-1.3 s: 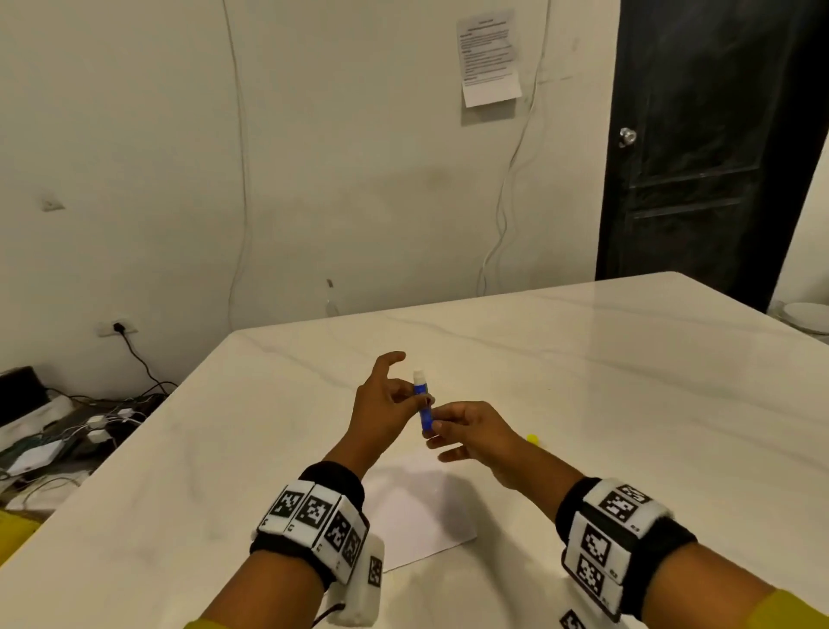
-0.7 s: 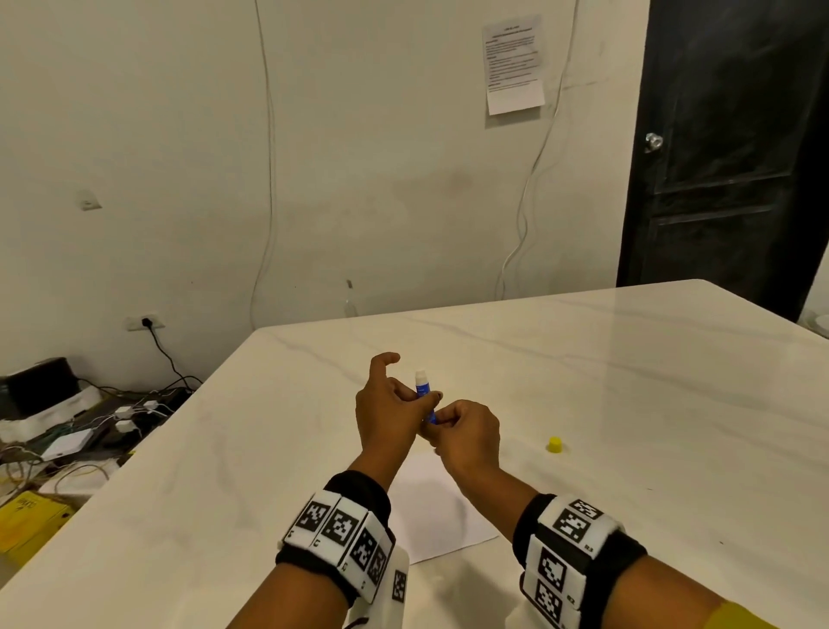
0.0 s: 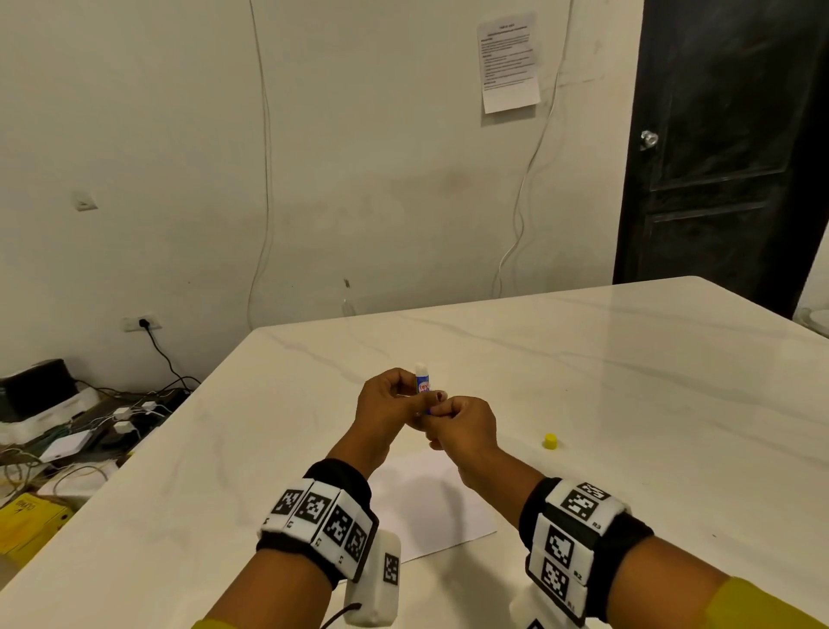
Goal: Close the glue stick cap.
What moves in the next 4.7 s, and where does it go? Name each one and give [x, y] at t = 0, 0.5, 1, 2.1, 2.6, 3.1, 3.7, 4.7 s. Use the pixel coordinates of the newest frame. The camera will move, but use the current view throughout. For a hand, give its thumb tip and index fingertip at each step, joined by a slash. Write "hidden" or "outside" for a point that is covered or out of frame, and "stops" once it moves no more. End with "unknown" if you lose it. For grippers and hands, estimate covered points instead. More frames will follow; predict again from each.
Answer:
blue glue stick: [424, 389] [425, 394] [432, 392] [423, 383] [407, 394] [392, 412] [405, 410] [407, 413]
yellow glue stick cap: [551, 441] [551, 441] [551, 441] [551, 441] [551, 441] [503, 416] [434, 381] [422, 408]
left hand: [437, 391]/[427, 388] [435, 394]/[420, 380] [436, 391]/[438, 380] [432, 385]/[432, 369] [433, 374]/[392, 392] [414, 402]/[390, 414] [404, 409]/[412, 411] [414, 414]/[412, 415]
right hand: [414, 416]/[423, 414] [411, 417]/[428, 418] [416, 419]/[434, 418] [412, 405]/[428, 408] [402, 414]/[420, 414] [534, 441]/[528, 432] [438, 381]/[429, 377] [417, 388]/[426, 408]

